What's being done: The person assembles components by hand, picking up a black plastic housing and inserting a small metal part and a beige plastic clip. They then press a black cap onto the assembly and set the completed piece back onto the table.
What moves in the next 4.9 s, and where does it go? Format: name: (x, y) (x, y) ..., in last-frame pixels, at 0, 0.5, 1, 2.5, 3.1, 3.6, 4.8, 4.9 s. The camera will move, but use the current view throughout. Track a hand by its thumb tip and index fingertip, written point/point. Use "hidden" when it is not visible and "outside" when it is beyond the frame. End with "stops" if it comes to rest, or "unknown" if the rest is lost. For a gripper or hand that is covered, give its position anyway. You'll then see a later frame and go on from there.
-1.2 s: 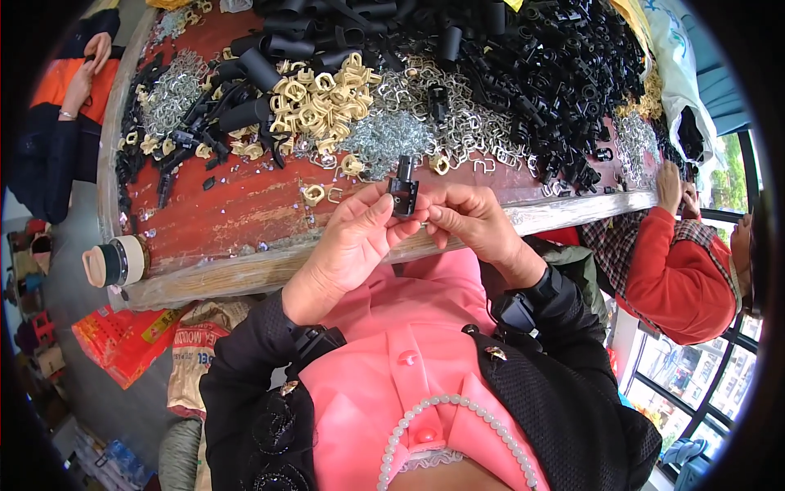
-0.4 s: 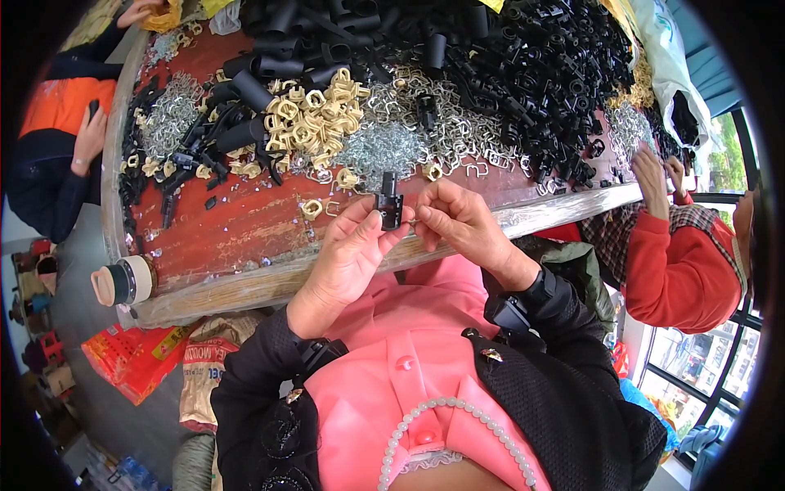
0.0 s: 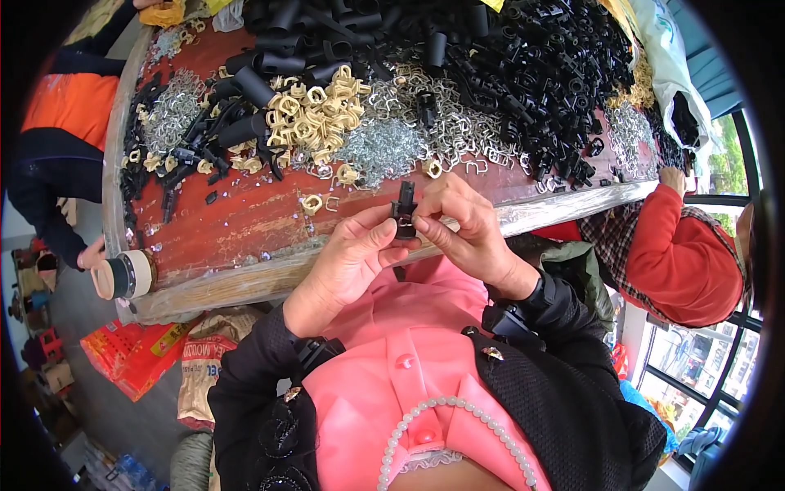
black plastic housing: (404, 215) (407, 219) (393, 211) (397, 265) (376, 226) (314, 214) (284, 217) (284, 215)
beige plastic clip: (432, 167) (432, 167) (427, 166) (410, 254) (374, 238) (315, 223) (280, 226) (280, 224)
left hand: (383, 221)/(399, 205) (395, 231)/(409, 218) (381, 223)/(393, 211) (383, 242)/(405, 256) (369, 243)/(377, 228) (318, 225)/(312, 210) (284, 232)/(288, 218) (286, 231)/(289, 215)
right hand: (418, 222)/(425, 216) (420, 236)/(422, 225) (431, 170)/(433, 156) (420, 268)/(403, 245) (408, 236)/(385, 203) (355, 209)/(337, 198) (432, 90)/(430, 83) (412, 66)/(406, 58)

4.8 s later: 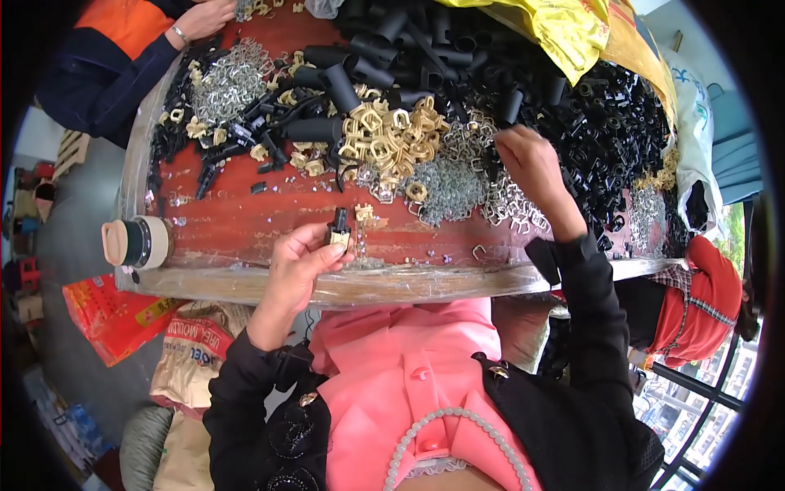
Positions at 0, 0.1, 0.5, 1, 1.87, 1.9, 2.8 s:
black plastic housing: (339, 230) (339, 228) (338, 224) (424, 215) (428, 232) stops
beige plastic clip: (340, 241) (340, 240) (340, 235) (426, 231) (417, 234) stops
small black cap: hidden hidden (473, 102) (454, 223) (440, 222) (439, 221) (441, 230)
black plastic tube: (510, 104) (510, 104) (510, 104) (510, 104) (514, 108) (512, 107) (496, 208)
left hand: (336, 246)/(341, 231) (339, 245)/(343, 229) (338, 243)/(340, 224) (419, 236)/(423, 216) (421, 242)/(427, 233) (421, 240)/(426, 231) (411, 236)/(416, 218)
right hand: (503, 146)/(502, 138) (487, 115)/(484, 105) (480, 114)/(477, 98) (461, 228)/(453, 207) (502, 124)/(517, 106) (503, 118)/(519, 99) (518, 224)/(502, 193)

